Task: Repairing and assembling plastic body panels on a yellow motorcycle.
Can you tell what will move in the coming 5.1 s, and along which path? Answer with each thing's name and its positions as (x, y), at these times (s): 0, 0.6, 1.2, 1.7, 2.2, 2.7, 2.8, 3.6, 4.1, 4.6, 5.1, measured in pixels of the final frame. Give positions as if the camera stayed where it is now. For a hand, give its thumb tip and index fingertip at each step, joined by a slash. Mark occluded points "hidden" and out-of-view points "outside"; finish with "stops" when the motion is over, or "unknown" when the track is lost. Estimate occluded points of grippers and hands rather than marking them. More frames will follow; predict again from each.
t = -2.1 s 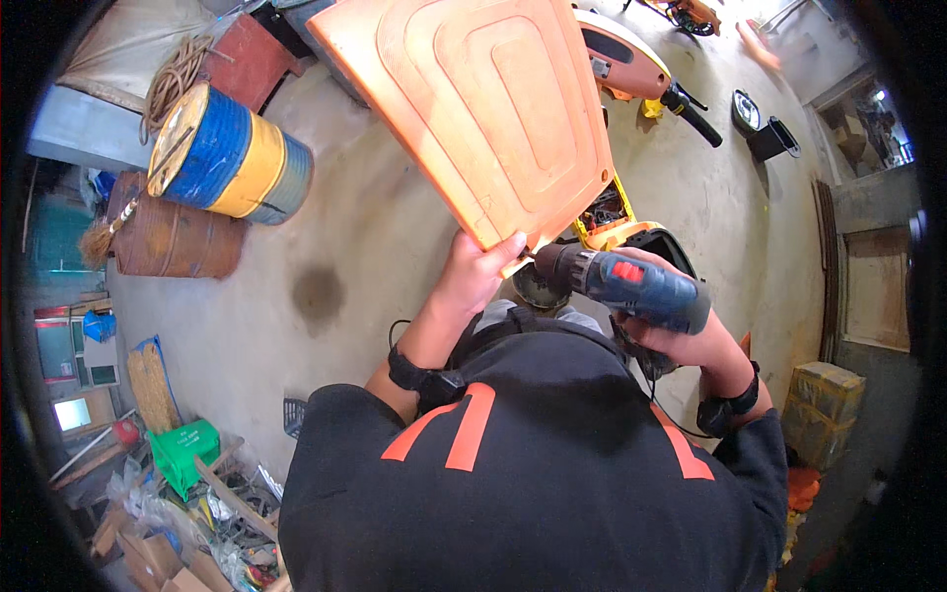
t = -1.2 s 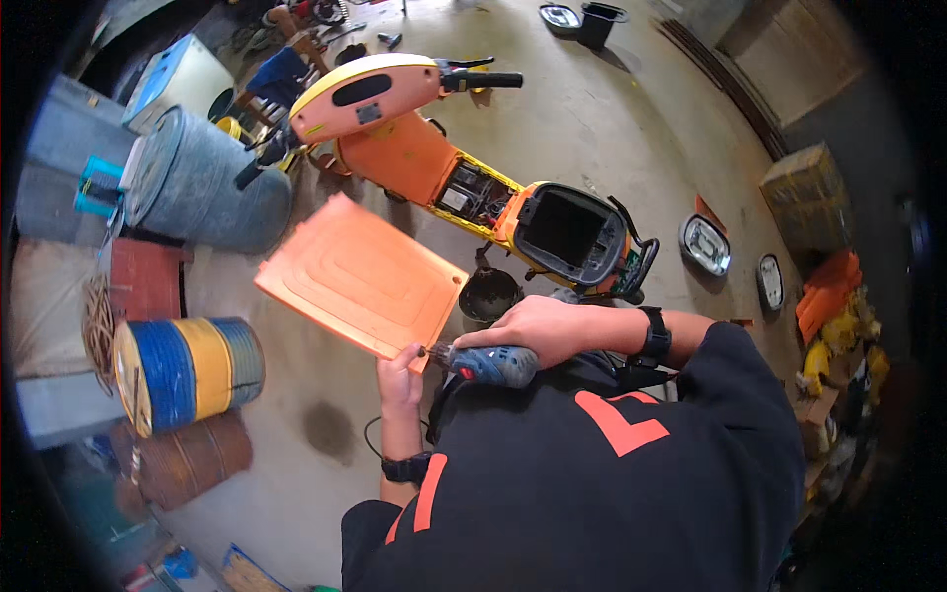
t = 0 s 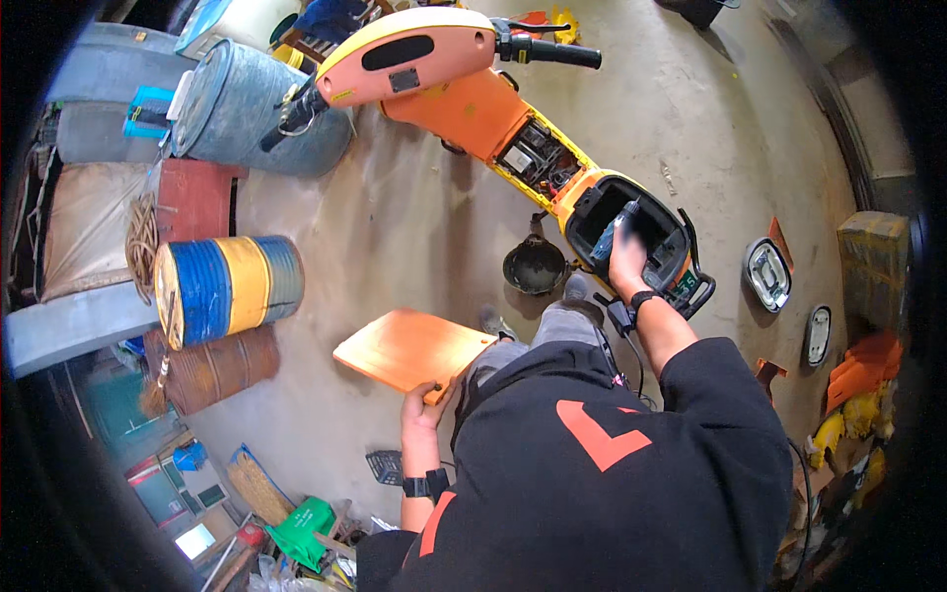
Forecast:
orange plastic cover panel: (414, 352) (410, 310) (418, 285) (432, 272) (391, 264) (397, 272) (394, 274) (403, 276) (394, 272) (403, 272) (408, 277)
left hand: (431, 383)/(428, 375) (427, 344)/(446, 328) (441, 328)/(456, 321) (445, 315)/(463, 308) (431, 309)/(447, 302) (432, 308)/(447, 301) (435, 308)/(450, 301) stops
right hand: (621, 253)/(619, 222) (497, 324)/(495, 312) (467, 359)/(464, 352) (465, 355)/(468, 348) (451, 338)/(472, 337) (457, 341)/(476, 334) (456, 338)/(475, 331) (466, 343)/(465, 335) (453, 334)/(475, 332) (461, 343)/(473, 335) (455, 344)/(469, 335)

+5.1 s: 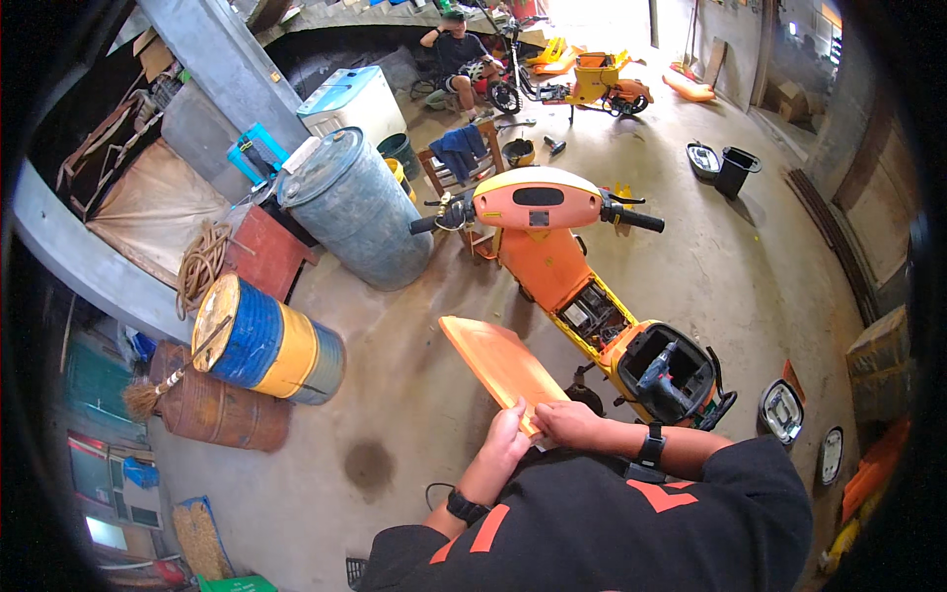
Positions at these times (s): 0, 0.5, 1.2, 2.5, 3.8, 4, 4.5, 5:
orange plastic cover panel: (503, 369) (509, 378) (514, 367) (507, 362) (544, 393) (544, 396) (511, 415) (558, 384)
left hand: (519, 397)/(532, 398) (528, 403)/(538, 404) (527, 401)/(538, 399) (516, 382)/(536, 379) (545, 395)/(554, 366) (509, 405)/(514, 390) (471, 426)/(474, 420) (521, 376)/(522, 366)
right hand: (534, 426)/(546, 423) (538, 428)/(553, 427) (538, 435)/(549, 428) (543, 415)/(549, 402) (554, 402)/(545, 383) (590, 393)/(582, 370) (656, 395)/(668, 370) (651, 391)/(672, 359)

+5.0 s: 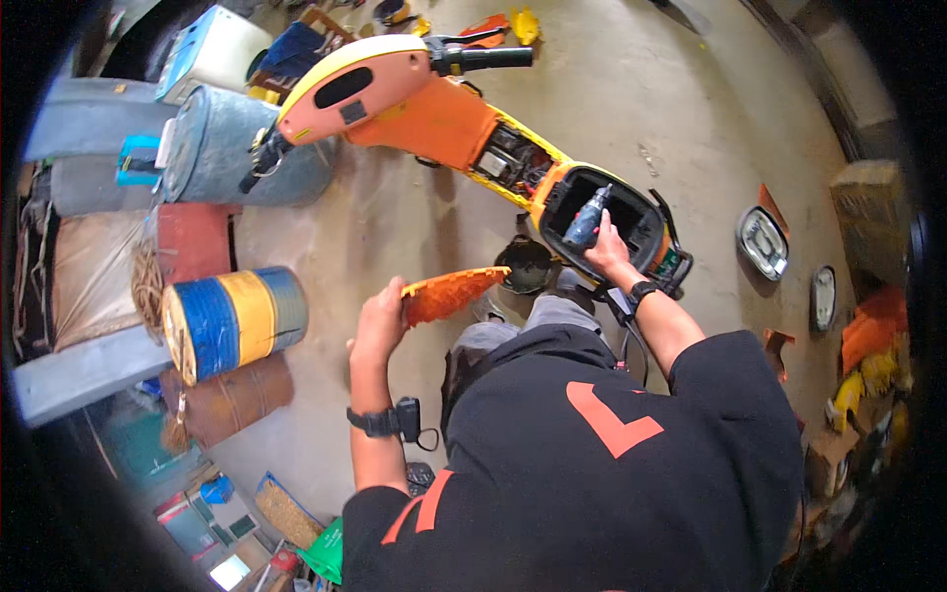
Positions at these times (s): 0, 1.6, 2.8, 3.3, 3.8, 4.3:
orange plastic cover panel: (451, 293) (558, 221) (563, 215) stops
blue cordless drill: (587, 221) (632, 283) (640, 277) (639, 277) (639, 276) (653, 250)
left hand: (406, 300)/(402, 289) (604, 220)/(618, 204) (625, 232)/(633, 222) (626, 233)/(632, 222) (626, 233)/(632, 223) (622, 225)/(632, 215)
right hand: (591, 250)/(609, 208) (604, 312)/(623, 289) (619, 298)/(625, 283) (619, 300)/(623, 285) (619, 298)/(623, 284) (637, 270)/(636, 269)

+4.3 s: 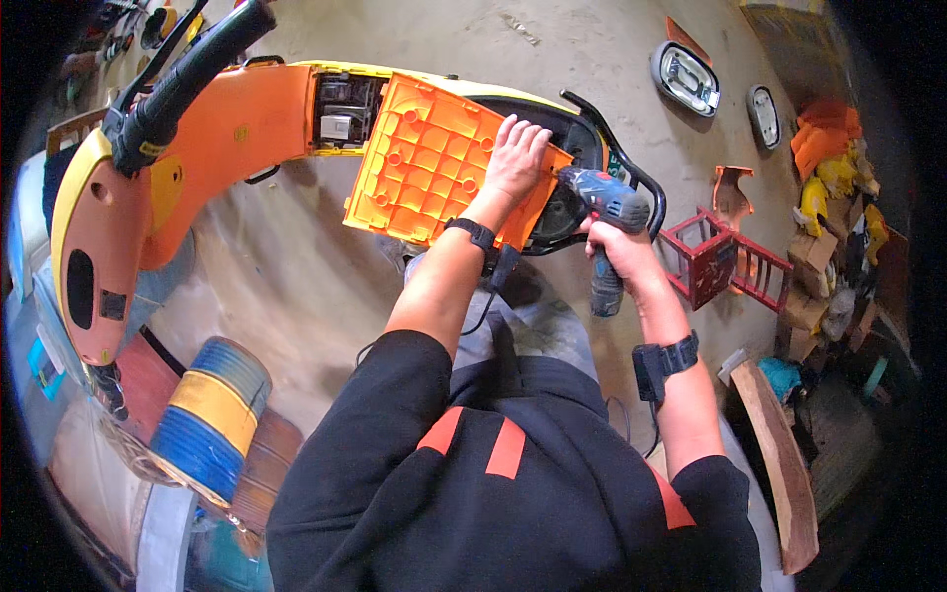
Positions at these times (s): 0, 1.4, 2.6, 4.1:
orange plastic cover panel: (451, 166) (447, 168) (468, 169) (310, 421)
blue cordless drill: (610, 204) (598, 190) (649, 248) (503, 179)
left hand: (537, 149)/(547, 131) (476, 168)/(474, 141) (394, 169)/(352, 152) (302, 453)/(301, 453)
right hand: (590, 227)/(588, 223) (586, 211)/(590, 213) (636, 279)/(619, 264) (524, 186)/(508, 150)

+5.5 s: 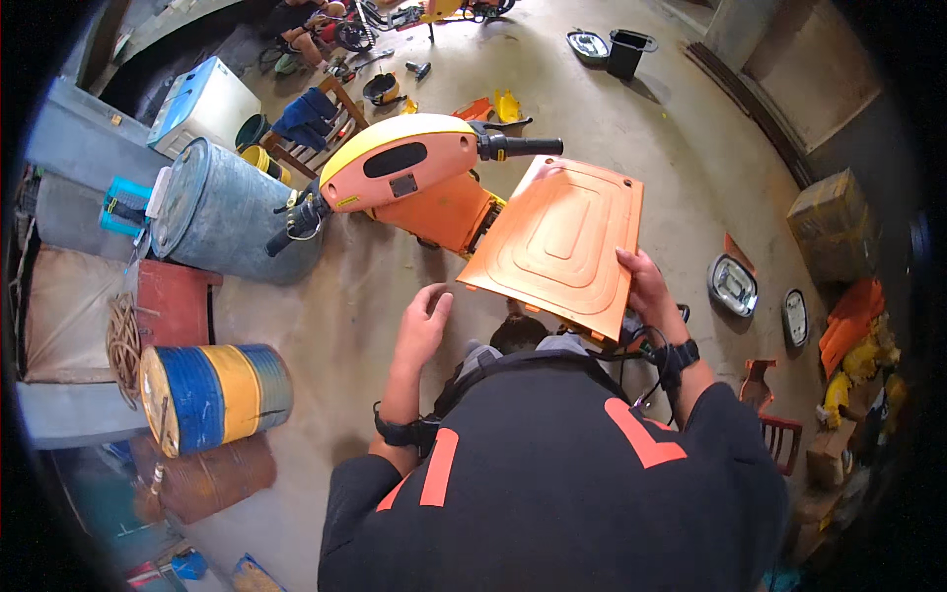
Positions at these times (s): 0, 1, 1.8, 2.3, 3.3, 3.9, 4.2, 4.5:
orange plastic cover panel: (559, 244) (545, 301) (549, 407) (556, 447) (500, 379) (505, 350) (518, 362) (539, 381)
yellow and orange scooter: (485, 222) (485, 222) (485, 222) (501, 251) (500, 245) (506, 244) stops
left hand: (452, 298)/(448, 291) (465, 298)/(469, 264) (326, 321)/(326, 308) (293, 223)/(286, 211) (302, 214)/(302, 213) (292, 212)/(294, 212) stops
right hand: (619, 251)/(606, 242) (666, 357)/(635, 320) (572, 432)/(582, 420) (579, 465)/(591, 458) (516, 405)/(533, 397) (527, 364)/(533, 357) (539, 379)/(544, 374) (555, 405)/(563, 400)

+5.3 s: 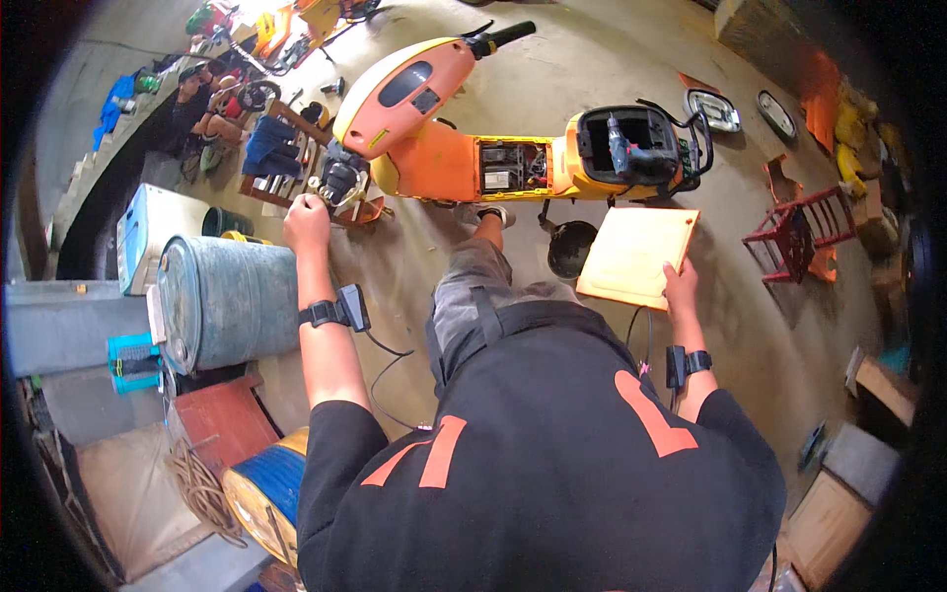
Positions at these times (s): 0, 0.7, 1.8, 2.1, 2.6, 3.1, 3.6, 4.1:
orange plastic cover panel: (636, 256) (643, 253) (599, 223) (580, 176) (520, 169) (517, 158) (508, 166) (505, 167)
yellow and orange scooter: (513, 167) (500, 174) (506, 159) (496, 144) (458, 104) (480, 79) (481, 83) (491, 98)
left hand: (307, 196)/(310, 200) (312, 195)/(314, 198) (307, 201)/(302, 192) (311, 201)/(306, 191) (307, 217)/(301, 203) (296, 229)/(285, 227) (292, 232)/(274, 237) (274, 252)/(270, 249)
right hand: (666, 261)/(668, 251) (669, 257)/(670, 248) (635, 230)/(637, 232) (605, 185)/(606, 181) (537, 167)/(540, 163) (535, 162)/(539, 160) (529, 170)/(535, 167) (530, 170)/(538, 168)

